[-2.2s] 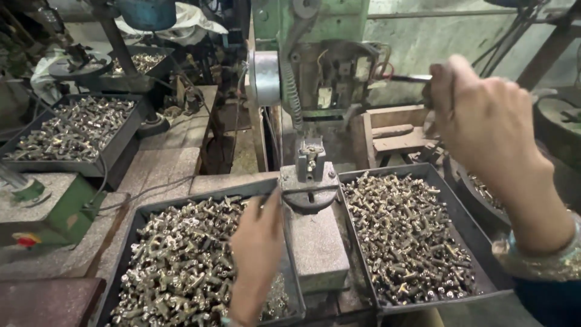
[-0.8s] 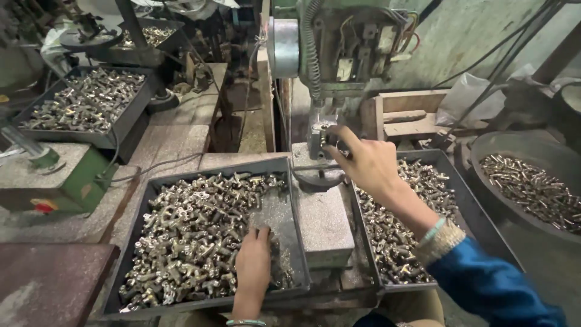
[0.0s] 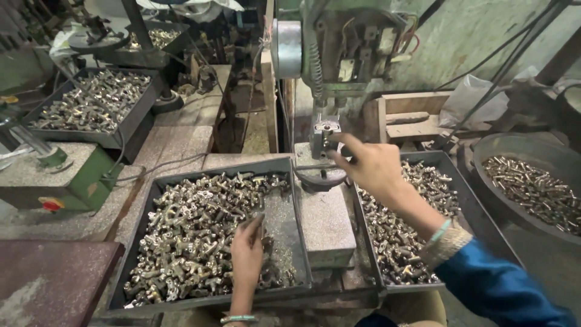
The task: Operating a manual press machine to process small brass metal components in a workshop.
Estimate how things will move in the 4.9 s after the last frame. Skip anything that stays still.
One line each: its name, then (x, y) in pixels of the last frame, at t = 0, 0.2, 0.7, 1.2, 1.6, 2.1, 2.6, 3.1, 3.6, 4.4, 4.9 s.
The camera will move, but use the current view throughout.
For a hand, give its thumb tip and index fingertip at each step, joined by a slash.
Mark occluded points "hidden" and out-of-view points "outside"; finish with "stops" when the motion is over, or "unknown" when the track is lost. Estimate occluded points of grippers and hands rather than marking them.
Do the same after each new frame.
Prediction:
black press lever with ball knob: (430, 12) (430, 12) (430, 12) (411, 88) (393, 86) outside outside (424, 71) (390, 87) outside outside
small brass fitting: (254, 223) (258, 220) (315, 151) (326, 137) (326, 137) (325, 139) hidden hidden hidden hidden hidden
small brass fitting: hidden hidden hidden hidden hidden (247, 213) (315, 151) (324, 138) (324, 138) hidden hidden
left hand: (262, 231)/(262, 215) (261, 232)/(261, 215) (323, 161)/(315, 149) (250, 190)/(246, 180) (255, 242)/(260, 230) (246, 238)/(244, 207) (325, 161)/(321, 151) (280, 205)/(273, 193) (262, 268)/(258, 265) (283, 252)/(281, 241) (273, 260)/(275, 242)
right hand: (331, 152)/(335, 138) (327, 145)/(332, 136) (487, 21)/(481, 20) (436, 118)/(441, 128) (384, 108)/(396, 100) (326, 149)/(330, 136) (473, 34)/(476, 26) (435, 53)/(449, 64) (384, 110)/(391, 102) (386, 242)/(412, 227) (384, 241)/(408, 226)

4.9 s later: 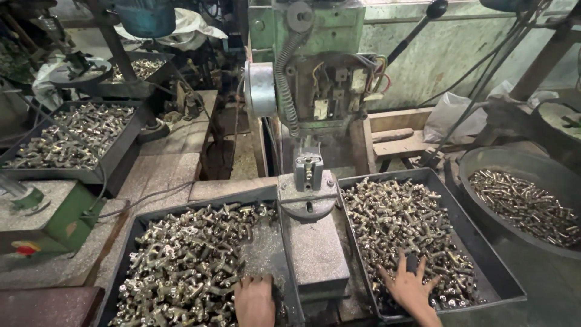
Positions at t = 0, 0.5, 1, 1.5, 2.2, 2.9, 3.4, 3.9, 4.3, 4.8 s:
black press lever with ball knob: (411, 35) (411, 35) (411, 35) (411, 35) (411, 35) (396, 46) (379, 88) (366, 121) (379, 134) (382, 45)
small brass fitting: (257, 278) (308, 175) (311, 173) (311, 173) (311, 173) hidden hidden hidden hidden hidden
small brass fitting: hidden hidden hidden (254, 261) (265, 266) (311, 166) (303, 177) stops
left hand: (264, 300)/(266, 280) (307, 192)/(303, 181) (258, 279)/(253, 261) (260, 273)/(253, 259) (266, 272)/(263, 264) (318, 180)/(311, 167) (214, 246)/(205, 237) (273, 303)/(267, 278) (247, 315)/(239, 283) (258, 257)/(248, 238)
right hand: (380, 269)/(404, 250) (382, 271)/(405, 252) (373, 236)/(390, 216) (329, 173)/(336, 170) (308, 203)/(301, 203) outside (441, 92)/(437, 70) (358, 139)/(373, 128) (386, 151)/(392, 159) (402, 19)/(405, 24)

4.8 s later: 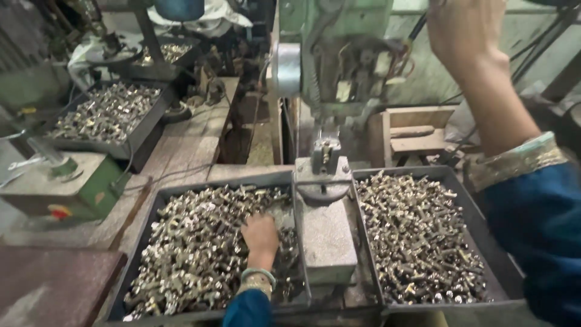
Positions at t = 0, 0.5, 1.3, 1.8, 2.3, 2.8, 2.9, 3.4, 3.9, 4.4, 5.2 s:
black press lever with ball knob: (418, 27) (432, 17) (432, 17) (428, 29) (396, 111) (439, 23) (439, 23) (439, 23) (417, 111) (409, 123) (438, 25)
small brass fitting: hidden (269, 214) (277, 193) (329, 158) (329, 158) (329, 152) (330, 154) hidden hidden hidden hidden
small brass fitting: hidden hidden hidden hidden hidden hidden (256, 226) (319, 160) (331, 156) (331, 156) (440, 139)
left hand: (274, 233)/(266, 215) (271, 228)/(271, 213) (274, 201)/(272, 191) (315, 180)/(318, 166) (265, 245)/(261, 236) (259, 242)/(257, 231) (262, 237)/(255, 230) (326, 178)/(326, 164) (263, 205)/(258, 196) (274, 242)/(281, 233) (299, 197)/(293, 183)
right hand: (442, 2)/(444, 6) (392, 124)/(403, 117) (428, 175)/(451, 140) outside (389, 130)/(400, 124) (332, 165)/(336, 153) (330, 162)/(335, 154) (463, 74)/(478, 58) (425, 127)/(446, 139) (396, 145)/(393, 150) (434, 143)/(444, 135)

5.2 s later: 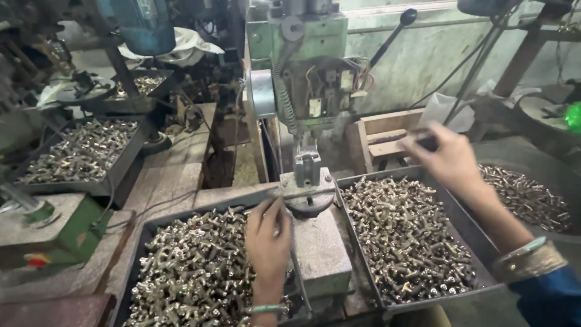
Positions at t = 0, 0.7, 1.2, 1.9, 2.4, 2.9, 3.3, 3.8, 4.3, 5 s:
black press lever with ball knob: (389, 41) (381, 116) (388, 89) (397, 47) (382, 85) (369, 121) (391, 46) (391, 46) (401, 100) (389, 40)
small brass fitting: (275, 195) (313, 160) (313, 160) (375, 175) hidden hidden hidden hidden hidden hidden
small brass fitting: hidden hidden (272, 233) (314, 168) (317, 171) (317, 171) (313, 170) hidden hidden hidden
small brass fitting: hidden hidden hidden hidden hidden hidden (264, 258) (305, 175) (316, 167) (316, 167)
left hand: (285, 212)/(277, 199) (267, 242)/(264, 237) (272, 251)/(275, 232) (322, 177)/(316, 171) (261, 228)/(258, 223) (273, 281)/(268, 268) (272, 258)/(264, 253) (308, 186)/(305, 175) (272, 232)/(265, 224) (285, 263)/(278, 250)
right hand: (403, 145)/(411, 137) (383, 143)/(390, 141) (350, 167)/(352, 158) (373, 170)/(378, 160) unknown

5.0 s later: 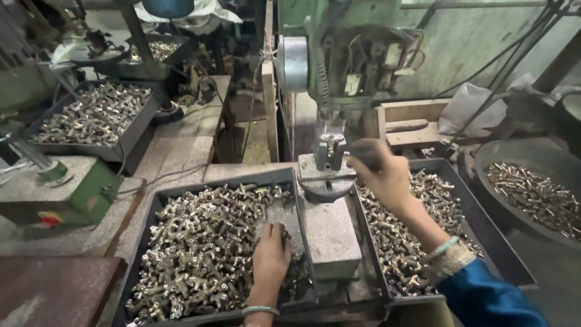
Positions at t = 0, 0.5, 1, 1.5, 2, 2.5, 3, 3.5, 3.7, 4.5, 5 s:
black press lever with ball knob: (428, 15) (428, 15) (431, 17) (409, 110) (424, 64) (442, 11) (438, 23) (398, 105) (413, 112) (438, 14) (418, 102)
small brass fitting: (330, 151) (352, 137) hidden hidden hidden hidden hidden hidden hidden hidden hidden
small brass fitting: (280, 232) (309, 166) (330, 152) (330, 152) (330, 152) (399, 158) hidden hidden hidden hidden hidden
small brass fitting: hidden hidden hidden hidden (289, 242) (317, 158) (333, 151) (333, 151) (333, 151) hidden hidden
small brass fitting: hidden hidden hidden hidden hidden hidden hidden hidden (271, 237) (326, 146) (332, 154)
left hand: (287, 242)/(281, 229) (317, 177)/(312, 165) (317, 170)/(309, 151) (302, 260)/(294, 250) (286, 255)/(292, 246) (315, 181)/(325, 165) (288, 190)/(290, 178) (273, 262)/(276, 253) (271, 249)/(272, 235) (330, 160)/(325, 150) (257, 223)/(254, 219)
right hand: (353, 153)/(358, 139) (351, 146)/(357, 132) (485, 15)/(481, 17) (403, 127)/(410, 131) (353, 159)/(357, 154) (399, 156)/(402, 143) outside/(490, 19) (391, 122)/(401, 121) (381, 143)/(382, 144) (443, 105)/(442, 98) (437, 111)/(451, 118)

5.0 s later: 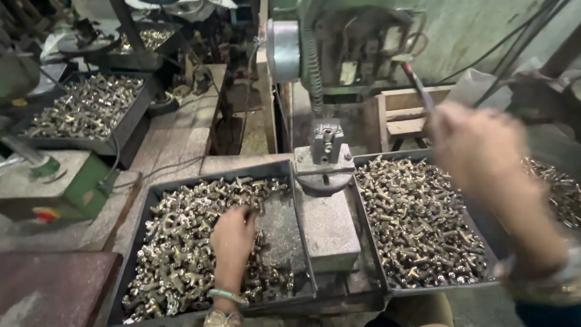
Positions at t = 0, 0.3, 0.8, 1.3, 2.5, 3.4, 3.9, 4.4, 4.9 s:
black press lever with ball knob: (421, 91) (402, 97) outside outside outside (445, 13) (407, 97) (454, 7) (454, 7)
small brass fitting: hidden hidden (273, 222) (327, 137) (331, 141) hidden hidden hidden hidden
small brass fitting: hidden hidden hidden hidden (263, 218) (336, 149) (336, 149) (333, 149) hidden
small brass fitting: hidden hidden hidden hidden hidden hidden hidden (268, 229) (333, 139)
left hand: (256, 216)/(253, 212) (262, 252)/(263, 241) (275, 231)/(281, 224) (325, 167)/(334, 148) (269, 229)/(266, 224) (282, 190)/(274, 180) (261, 243)/(256, 240) (285, 227)/(274, 225) (336, 152)/(335, 141)
right hand: (441, 100)/(456, 108) (395, 111)/(406, 103) (334, 154)/(339, 141) (459, 77)/(461, 66) (342, 158)/(349, 141) (497, 11)/(502, 20) (397, 112)/(415, 108) (335, 159)/(339, 144) (456, 89)/(465, 74)

